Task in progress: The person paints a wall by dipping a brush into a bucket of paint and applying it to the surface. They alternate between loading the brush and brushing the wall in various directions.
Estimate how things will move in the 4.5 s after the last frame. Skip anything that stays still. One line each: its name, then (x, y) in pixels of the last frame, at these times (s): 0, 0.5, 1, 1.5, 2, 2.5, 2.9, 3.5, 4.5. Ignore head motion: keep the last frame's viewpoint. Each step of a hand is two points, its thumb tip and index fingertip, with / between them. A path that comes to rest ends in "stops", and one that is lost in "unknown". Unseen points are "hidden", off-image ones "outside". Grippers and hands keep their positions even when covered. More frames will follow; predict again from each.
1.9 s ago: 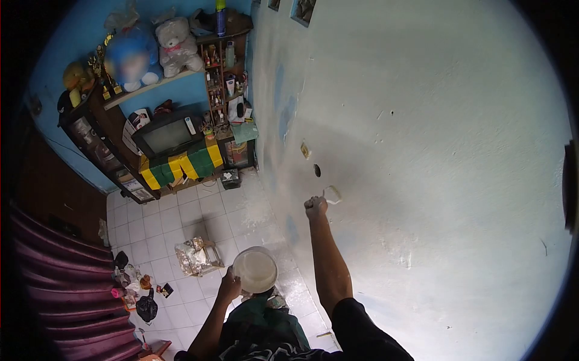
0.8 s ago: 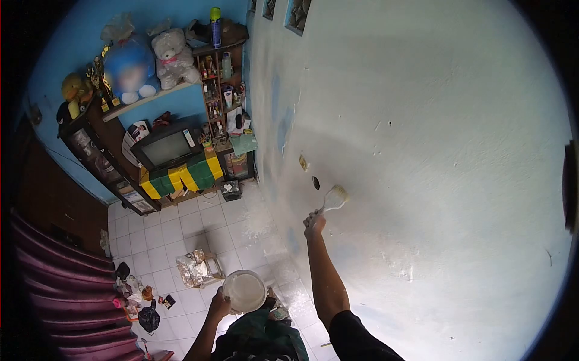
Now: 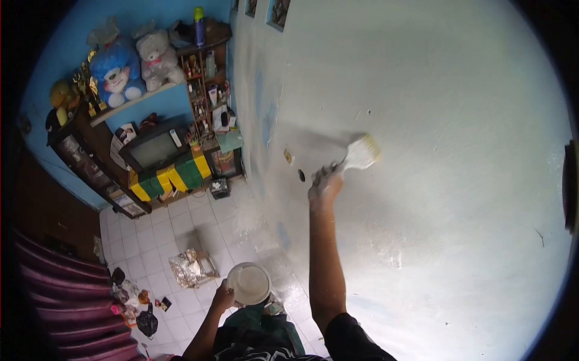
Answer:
white plastic paint bucket: (249, 283) (250, 284) (265, 281) (271, 279) (273, 275) (269, 275) (272, 277) (277, 275) (273, 261)
wide white paintbrush: (356, 156) (315, 223) (307, 273) (275, 288) (278, 285) (275, 281) (281, 283) (283, 284) (314, 269)
left hand: (232, 290)/(229, 281) (232, 290)/(227, 280) (247, 286)/(241, 273) (254, 288)/(249, 272) (257, 288)/(251, 271) (254, 283)/(246, 268) (256, 286)/(248, 270) (258, 280)/(253, 264) (252, 265)/(248, 252)
right hand: (343, 164)/(331, 168) (311, 231)/(307, 237) (322, 294)/(321, 292) (285, 297)/(288, 291) (279, 289)/(281, 286) (288, 294)/(291, 290) (279, 292)/(282, 290) (283, 290)/(286, 290) (322, 295)/(314, 291)

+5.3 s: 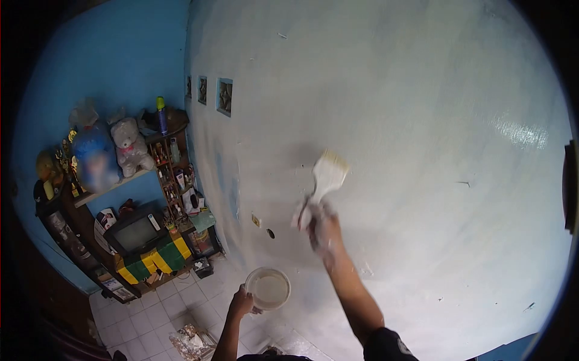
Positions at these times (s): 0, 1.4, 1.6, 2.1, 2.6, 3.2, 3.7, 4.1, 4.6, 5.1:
white plastic paint bucket: (268, 289) (279, 297) (280, 297) (279, 214) (317, 115) (324, 141) (330, 150) (335, 158) (336, 162) (332, 164)
wide white paintbrush: (326, 180) (369, 28) (384, 27) (372, 54) (375, 52) (378, 50) outside (363, 79) (390, 52) outside
left hand: (250, 294)/(246, 288) (260, 301)/(256, 294) (261, 301)/(257, 293) (251, 193)/(256, 192) (279, 66)/(273, 76) (288, 88)/(287, 94) (295, 96)/(294, 98) (300, 102)/(299, 102) (304, 109)/(303, 107) (305, 114)/(299, 111)
right hand: (311, 201)/(307, 200) (364, 44)/(358, 48) (366, 40)/(364, 41) (360, 66)/(351, 71) (361, 100)/(352, 105) (356, 67)/(349, 69) (370, 14)/(364, 17) (363, 84)/(359, 94) (384, 63)/(377, 72) (393, 6)/(386, 8)

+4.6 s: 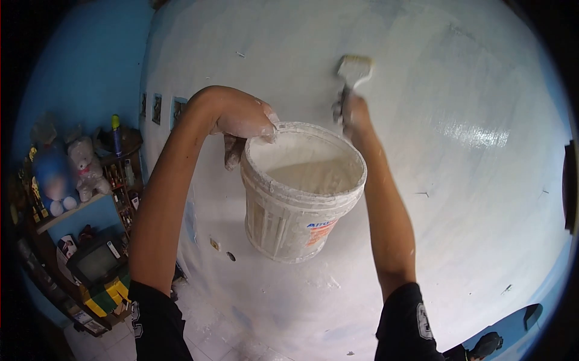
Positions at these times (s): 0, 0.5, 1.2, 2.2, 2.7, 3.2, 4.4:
white plastic paint bucket: (300, 191) (297, 194) (305, 200) (313, 199) (340, 180) (332, 177) (321, 182)
wide white paintbrush: (353, 76) (373, 18) (348, 31) (361, 56) (370, 69) (383, 38) (365, 15)
left hand: (269, 140)/(266, 136) (269, 145)/(261, 141) (280, 152)/(268, 144) (287, 146)/(277, 139) (316, 126)/(304, 119) (308, 120)/(297, 115) (292, 125)/(283, 120)
right hand: (346, 87)/(337, 96) (360, 29)/(353, 31) (334, 42)/(326, 45) (353, 64)/(346, 76) (363, 79)/(354, 87) (375, 48)/(363, 58) (350, 21)/(340, 24)

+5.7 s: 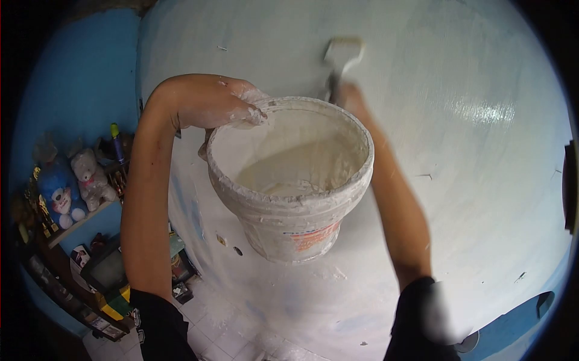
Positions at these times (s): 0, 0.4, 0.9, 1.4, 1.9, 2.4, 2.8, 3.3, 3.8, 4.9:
white plastic paint bucket: (290, 179) (280, 178) (245, 189) (260, 197) (266, 199) (252, 210) (241, 220) (265, 210) (292, 220) (233, 316)
wide white paintbrush: (341, 59) (356, 14) (291, 100) (312, 107) (350, 66) (319, 18) (303, 88) (335, 132) (379, 128) (293, 269)
left hand: (254, 119)/(258, 116) (246, 119)/(241, 111) (218, 141)/(215, 134) (232, 146)/(230, 137) (240, 147)/(240, 137) (227, 158)/(220, 146) (213, 167)/(209, 153) (244, 156)/(237, 146) (272, 167)/(263, 156) (213, 314)/(209, 305)
right hand: (325, 81)/(322, 89) (334, 19)/(325, 31) (290, 109)/(283, 127) (306, 117)/(299, 127) (333, 83)/(327, 100) (303, 29)/(296, 41) (292, 96)/(284, 109) (339, 137)/(325, 152) (375, 144)/(363, 151) (299, 287)/(300, 296)

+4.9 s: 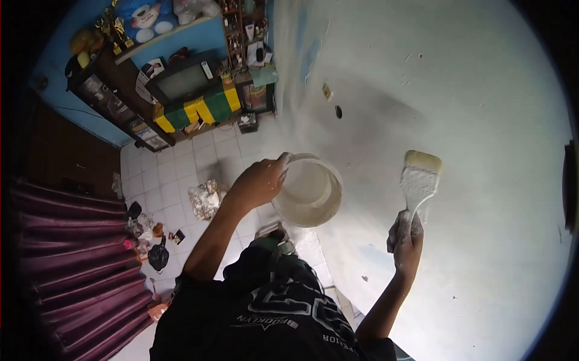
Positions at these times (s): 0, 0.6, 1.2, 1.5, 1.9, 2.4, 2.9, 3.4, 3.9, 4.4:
white plastic paint bucket: (306, 190) (296, 200) (305, 205) (309, 207) (321, 201) (318, 210) (323, 213) (315, 206) (317, 198) (321, 204)
wide white paintbrush: (417, 188) (333, 226) (335, 228) (338, 226) (339, 229) (334, 228) (326, 217) (327, 224) (363, 230) (358, 228)
left hand: (283, 175)/(285, 160) (272, 200)/(275, 180) (281, 201)/(278, 186) (286, 199)/(284, 187) (295, 199)/(299, 180) (297, 204)/(299, 186) (300, 211)/(302, 192) (290, 201)/(287, 184) (293, 192)/(291, 182) (298, 197)/(298, 184)
right hand: (408, 212)/(399, 222) (353, 247)/(358, 245) (349, 251)/(356, 251) (352, 253)/(356, 252) (353, 255)/(356, 254) (346, 247)/(351, 245) (322, 223)/(324, 221) (341, 241)/(346, 237) (368, 259)/(372, 252) (364, 256)/(369, 250)

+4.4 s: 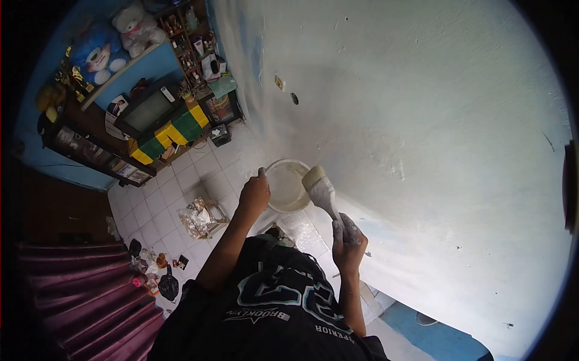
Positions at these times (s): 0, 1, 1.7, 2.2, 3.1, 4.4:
white plastic paint bucket: (289, 185) (297, 181) (298, 183) (300, 188) (317, 200) (300, 179)
wide white paintbrush: (324, 197) (348, 193) (366, 179) (460, 128) (472, 152) (359, 173)
left hand: (264, 183)/(261, 172) (271, 175)/(270, 162) (274, 176)/(274, 168) (278, 179)/(277, 172) (296, 189)/(296, 179) (277, 170)/(277, 163)
right hand: (338, 223)/(342, 215) (347, 223)/(340, 217) (352, 185)/(348, 184) (442, 150)/(432, 147) (454, 170)/(438, 171) (356, 174)/(350, 177)

